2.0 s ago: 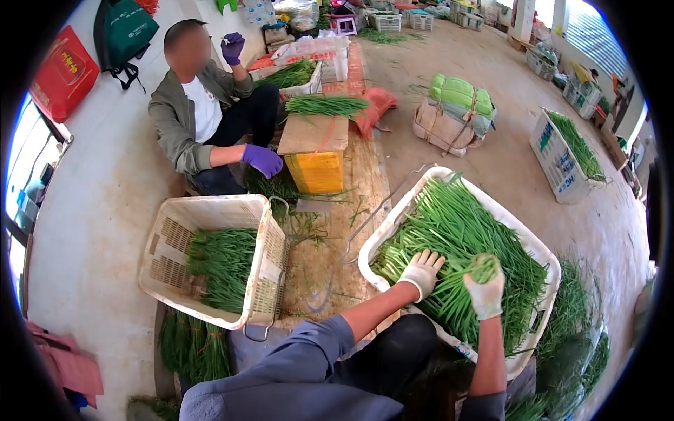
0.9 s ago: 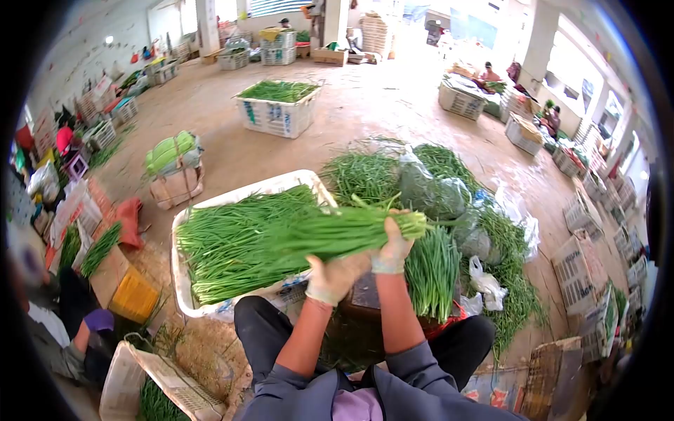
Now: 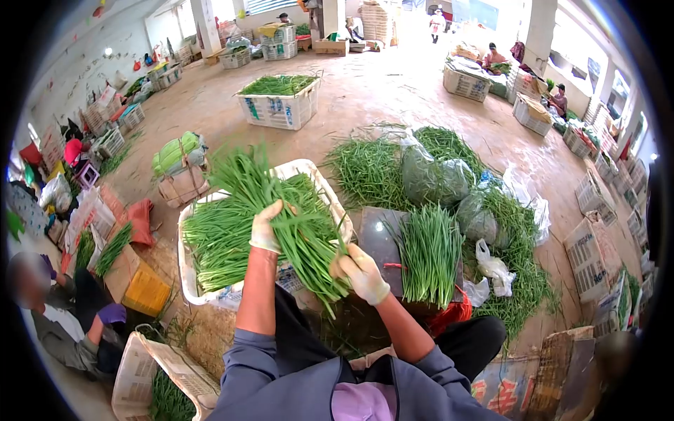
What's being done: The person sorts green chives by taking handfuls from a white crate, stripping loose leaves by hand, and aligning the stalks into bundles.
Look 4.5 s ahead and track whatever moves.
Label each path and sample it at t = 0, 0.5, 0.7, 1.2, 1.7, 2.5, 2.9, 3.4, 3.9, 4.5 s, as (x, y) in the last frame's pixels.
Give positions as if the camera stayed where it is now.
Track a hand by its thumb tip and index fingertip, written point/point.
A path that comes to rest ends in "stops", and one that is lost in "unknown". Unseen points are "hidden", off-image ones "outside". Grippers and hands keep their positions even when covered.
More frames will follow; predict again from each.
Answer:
bunch of green chives: (282, 223) (260, 220) (273, 227) (259, 242) (262, 243) (245, 224) stops
left hand: (276, 201)/(286, 204) (257, 208)/(267, 198) (271, 219)/(282, 207) (246, 231)/(249, 212) (249, 224)/(257, 207) (226, 211)/(231, 195) (219, 214)/(222, 197) (219, 212)/(222, 198) (219, 208)/(223, 199) (224, 209)/(228, 201)
right hand: (340, 261)/(336, 258) (343, 288)/(342, 283) (317, 260)/(320, 252) (395, 242)/(388, 244) (322, 282)/(328, 280) (330, 252)/(328, 250) (318, 259)/(318, 252) (319, 278)/(318, 261) (310, 271)/(306, 260) (305, 277)/(306, 269)

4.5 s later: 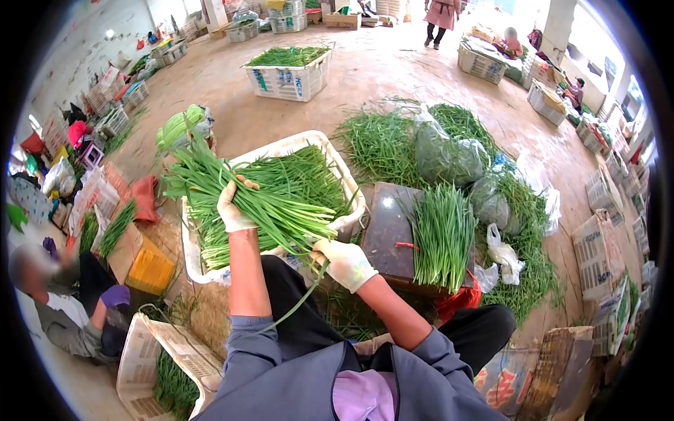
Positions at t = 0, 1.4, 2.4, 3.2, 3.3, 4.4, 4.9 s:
bunch of green chives: (253, 200) (270, 206) (320, 220) (320, 216) (318, 223) (322, 228) (323, 227)
left hand: (229, 183)/(234, 174) (250, 185)/(257, 183) (331, 213)/(330, 212) (332, 259)/(342, 254) (338, 265)/(344, 256) (308, 249)/(334, 241) (314, 249)/(338, 241)
right hand: (316, 256)/(317, 248) (338, 248)/(355, 209) (321, 273)/(336, 223) (318, 233)/(314, 230) (318, 235)/(322, 227) (331, 269)/(337, 265) (336, 337)/(336, 335)

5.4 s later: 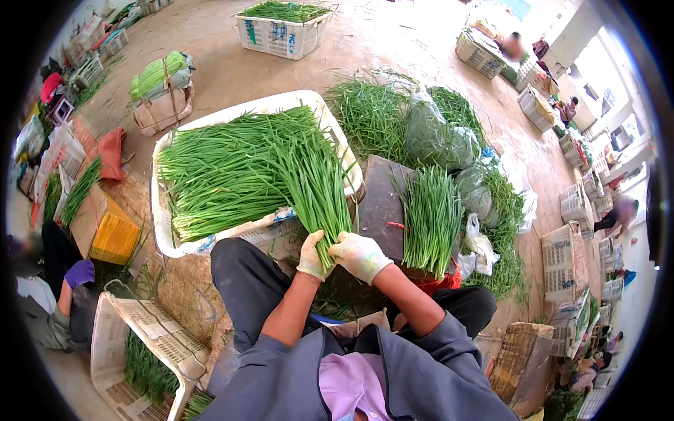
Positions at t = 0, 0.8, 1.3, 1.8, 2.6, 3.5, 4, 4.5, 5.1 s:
bunch of green chives: (319, 198) (320, 201) (318, 200) (321, 196) (319, 196) (315, 198) (311, 176) (318, 191) (320, 191)
left hand: (320, 233)/(335, 225) (324, 235)/(338, 226) (316, 228)/(333, 220) (319, 228)/(335, 223) (325, 235)/(338, 227) (337, 243)/(340, 231) (343, 241)/(322, 216) (333, 234)/(331, 219) (336, 237)/(333, 221)
right hand: (337, 257)/(336, 254) (374, 212)/(376, 203) (341, 271)/(352, 280) (356, 232)/(360, 232) (349, 216)/(353, 210) (390, 175)/(392, 173) (326, 222)/(330, 207) (335, 225)/(328, 218) (341, 221)/(334, 212)

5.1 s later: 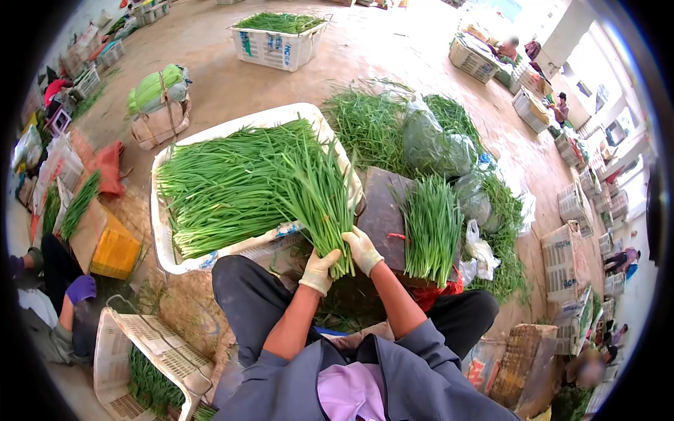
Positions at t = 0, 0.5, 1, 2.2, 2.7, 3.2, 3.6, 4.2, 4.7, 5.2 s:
left hand: (338, 251)/(335, 235) (341, 257)/(340, 244) (342, 258)/(340, 243) (336, 251)/(340, 248) (336, 254)/(340, 249) (332, 246)/(342, 242) (313, 236)/(340, 231) stops
right hand: (343, 235)/(335, 226) (343, 228)/(354, 218) (339, 216)/(339, 213) (361, 167)/(354, 161) (342, 132)/(339, 131) (401, 147)/(405, 128) (358, 242)/(364, 238) (338, 236)/(341, 235) (338, 243)/(341, 243) (361, 208)/(363, 206)

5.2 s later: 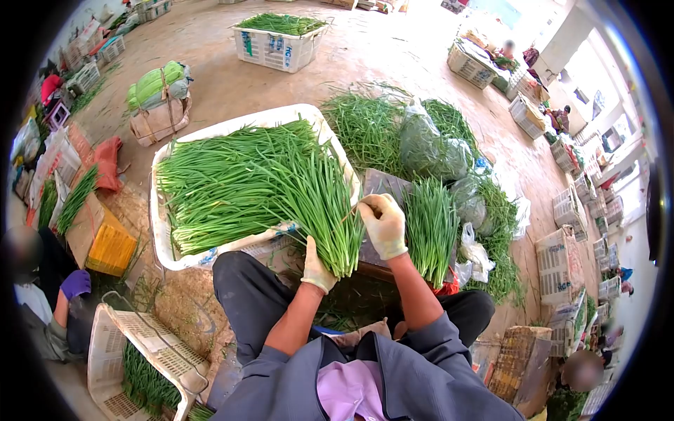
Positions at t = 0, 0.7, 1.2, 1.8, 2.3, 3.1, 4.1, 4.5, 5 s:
bunch of green chives: (324, 208) (330, 208) (329, 205) (325, 204) (308, 203) (315, 208) (340, 200) (417, 209) (378, 201)
left hand: (310, 235)/(337, 227) (311, 234)/(337, 227) (314, 236)/(342, 231) (332, 242)/(344, 238) (330, 241)/(331, 240) (335, 248)/(336, 242) (375, 238)/(375, 220) (410, 249)/(403, 213) (396, 238)/(389, 228)
right hand: (362, 207)/(364, 205) (389, 205)/(397, 200) (358, 228)/(354, 239) (347, 235)/(346, 231) (415, 260)/(418, 254) (383, 239)/(381, 235) (358, 276)/(355, 249) (383, 250)/(382, 241) (383, 289)/(380, 257)

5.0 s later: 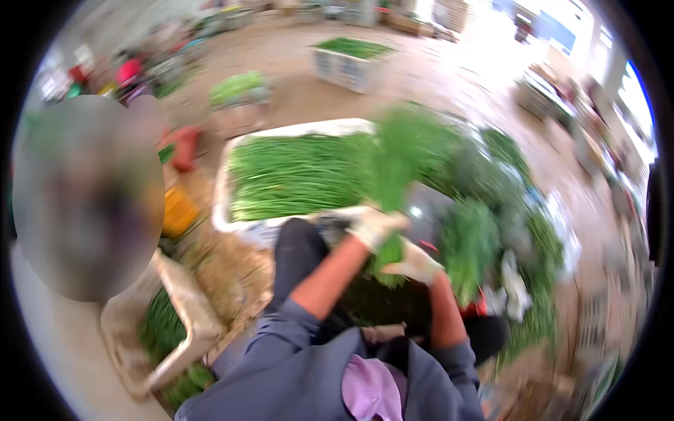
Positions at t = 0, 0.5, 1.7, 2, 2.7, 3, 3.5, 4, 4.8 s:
bunch of green chives: (394, 189) (334, 182) (321, 180) (324, 185) (329, 185) (324, 190) (329, 175) (363, 182) (335, 178)
left hand: (407, 224)/(403, 216) (348, 184)/(351, 183) (331, 178)/(330, 168) (342, 182)/(348, 183) (340, 181)/(345, 181) (336, 182)/(341, 183) (350, 192)/(349, 174) (378, 213)/(374, 199) (354, 216)/(354, 207)
right hand: (389, 271)/(393, 243) (390, 243)/(395, 233) (373, 232)/(373, 219) (371, 231)/(366, 219) (383, 227)/(382, 223) (397, 234)/(396, 229) (410, 263)/(413, 256) (356, 168)/(352, 160) (330, 160)/(332, 150)

